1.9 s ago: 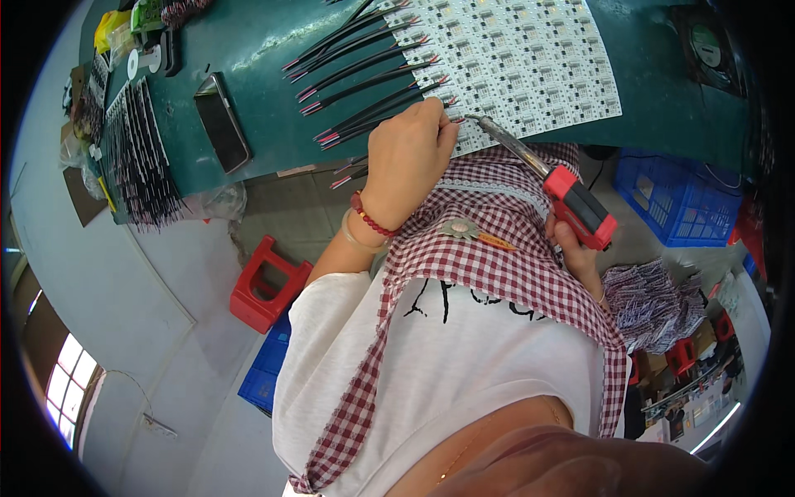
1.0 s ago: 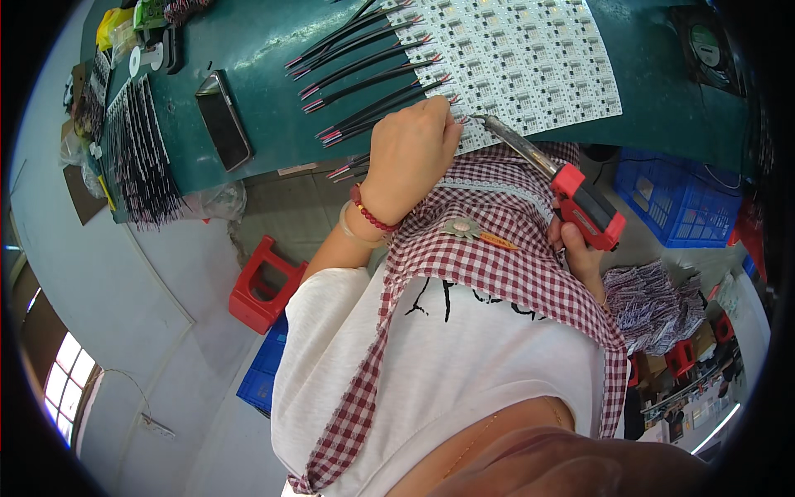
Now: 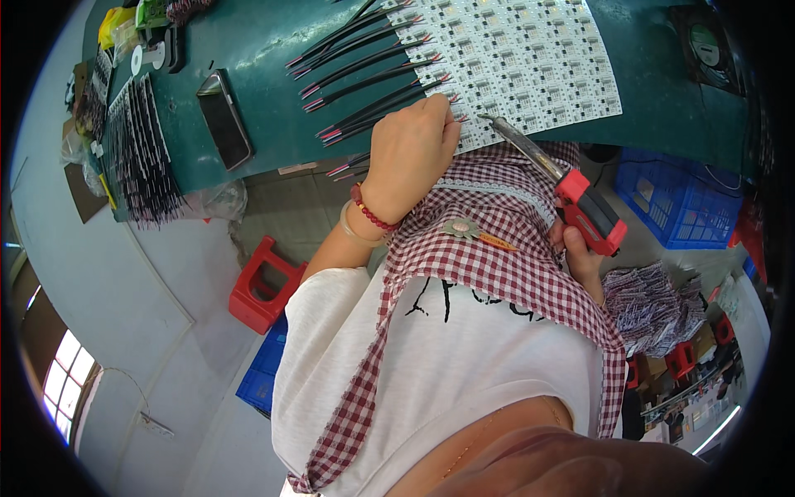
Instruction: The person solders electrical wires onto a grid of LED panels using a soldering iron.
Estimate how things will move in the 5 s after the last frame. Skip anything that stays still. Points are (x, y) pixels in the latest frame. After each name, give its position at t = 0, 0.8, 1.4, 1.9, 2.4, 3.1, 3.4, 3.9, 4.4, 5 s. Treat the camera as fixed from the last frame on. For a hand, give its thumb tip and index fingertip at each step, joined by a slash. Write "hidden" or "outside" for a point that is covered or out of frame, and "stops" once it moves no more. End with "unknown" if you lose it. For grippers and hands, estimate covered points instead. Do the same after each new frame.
red and black soldering gun: (573, 188) (569, 191) (561, 184) (560, 185) (560, 185) (558, 185) (564, 184) (596, 176) (635, 197) (579, 176)
black wire with red tips: (364, 169) (363, 167) (362, 166) (361, 164) (360, 163) (359, 164) (359, 163) (388, 151) (388, 151) (368, 165)
left hand: (456, 127)/(442, 125) (457, 125)/(445, 123) (454, 122)/(446, 118) (454, 121)/(445, 117) (452, 119)/(444, 116) (453, 120)/(442, 116) (450, 119)/(441, 117) outside outside (450, 131)/(443, 130)
right hand: (565, 227)/(557, 229) (555, 230)/(551, 222) (552, 228)/(549, 217) (552, 229)/(548, 215) (547, 228)/(547, 213) (547, 229)/(547, 216) (551, 228)/(548, 221) (585, 216)/(578, 186) (616, 228)/(608, 195) (581, 216)/(567, 191)

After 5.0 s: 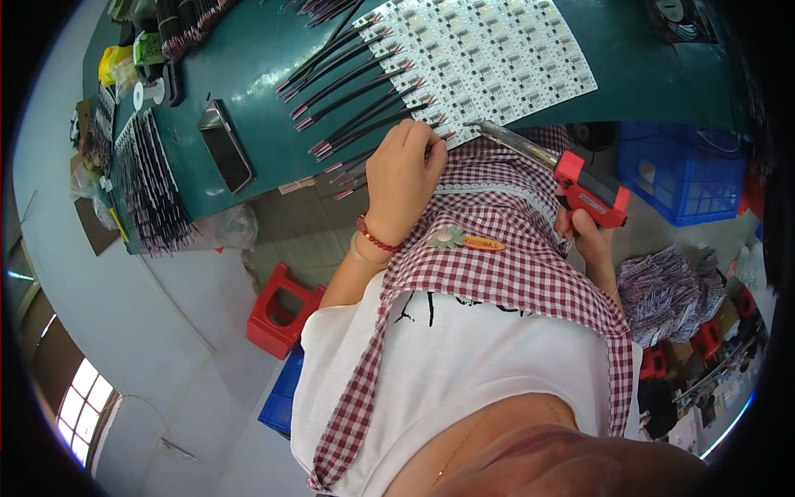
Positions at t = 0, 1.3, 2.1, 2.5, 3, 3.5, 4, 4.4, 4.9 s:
red and black soldering gun: (570, 171) (562, 173) (565, 167) (560, 172) (558, 181) (549, 149) (592, 120) (600, 110) (595, 69)
right hand: (576, 211)/(560, 188) (568, 212)/(553, 195) (574, 202)/(557, 196) (565, 212)/(554, 207) (558, 224)/(552, 219) (549, 201)/(558, 179) (582, 208)/(591, 154) (708, 199)/(697, 191) (731, 152)/(729, 148)

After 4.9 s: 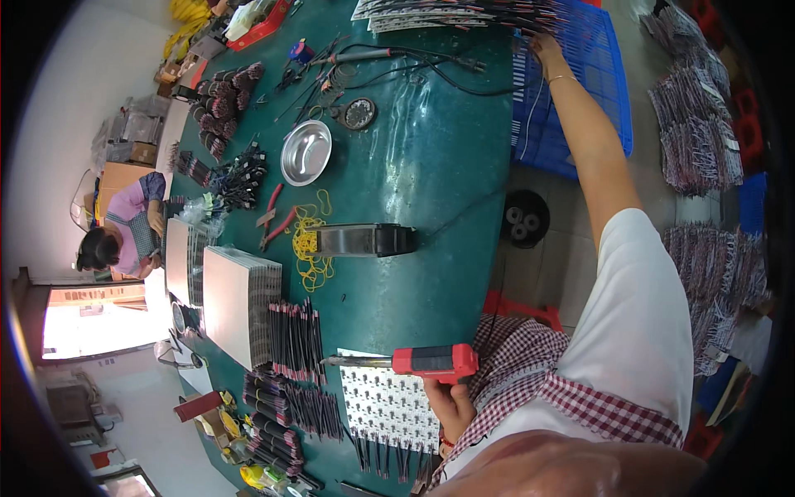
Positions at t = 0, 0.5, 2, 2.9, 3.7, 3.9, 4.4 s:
red and black soldering gun: (411, 362) (429, 344) (476, 347) (462, 387) (495, 386) stops
left hand: (460, 388)/(435, 364) (475, 370)/(447, 350) (429, 430)/(414, 433) (425, 437)/(416, 441) (440, 439)/(428, 442) stops
right hand: (535, 25)/(532, 28) (531, 49)/(529, 54) (499, 365)/(475, 357) (484, 406)/(473, 392) (517, 406)/(508, 393) stops

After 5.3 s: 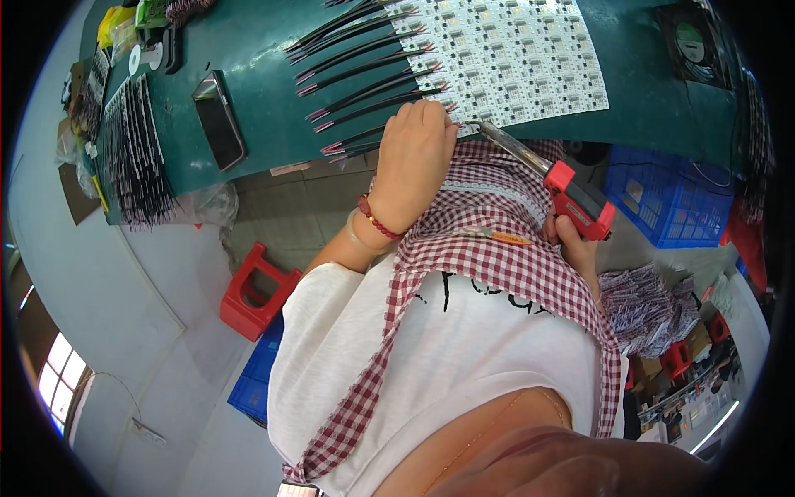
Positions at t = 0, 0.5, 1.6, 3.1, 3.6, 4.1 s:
right hand: (556, 218)/(550, 212) (542, 227)/(543, 210) (553, 226)/(550, 211) (543, 233)/(544, 216) (565, 216)/(550, 200) (551, 227)/(548, 213)

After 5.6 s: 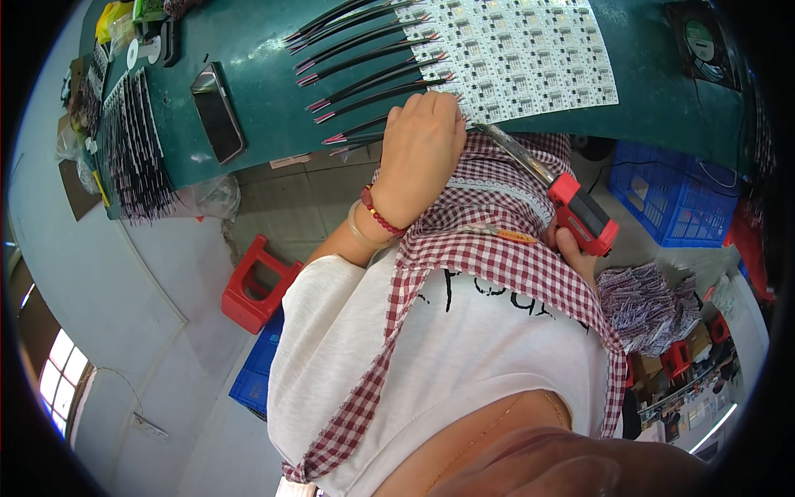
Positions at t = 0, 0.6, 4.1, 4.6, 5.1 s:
right hand: (550, 232)/(552, 215) (567, 225)/(554, 201) (557, 229)/(553, 208) (556, 232)/(556, 209) (564, 230)/(557, 208)

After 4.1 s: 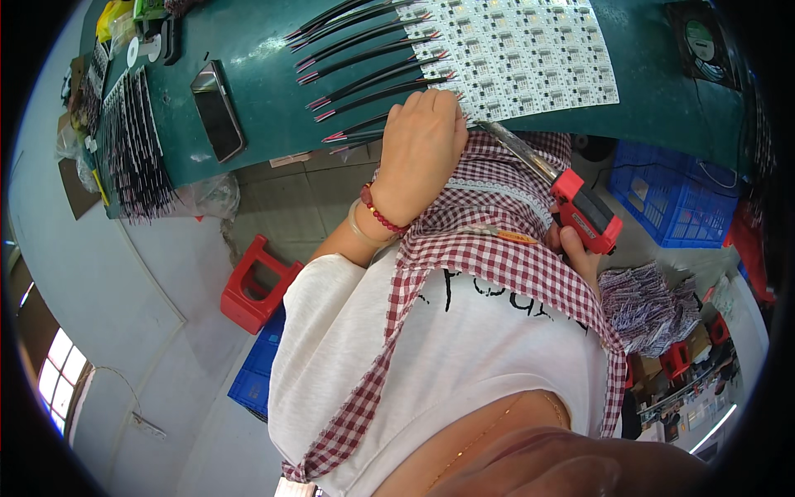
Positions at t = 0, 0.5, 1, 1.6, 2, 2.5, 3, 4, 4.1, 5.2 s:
red and black soldering gun: (568, 188) (566, 190) (575, 191) (589, 188) (642, 186) (689, 209) (707, 226) (722, 194) (727, 191) (727, 198)
black wire with red tips: hidden (374, 140) (374, 140) (358, 145) (384, 132) stops
right hand: (558, 229)/(554, 208) (557, 232)/(557, 209) (565, 230)/(558, 208) (579, 225)/(569, 200) (636, 216)/(617, 190) (677, 235)/(663, 197) (696, 246)/(688, 211) (710, 216)/(700, 185) (713, 214)/(703, 182) (715, 218)/(706, 181)

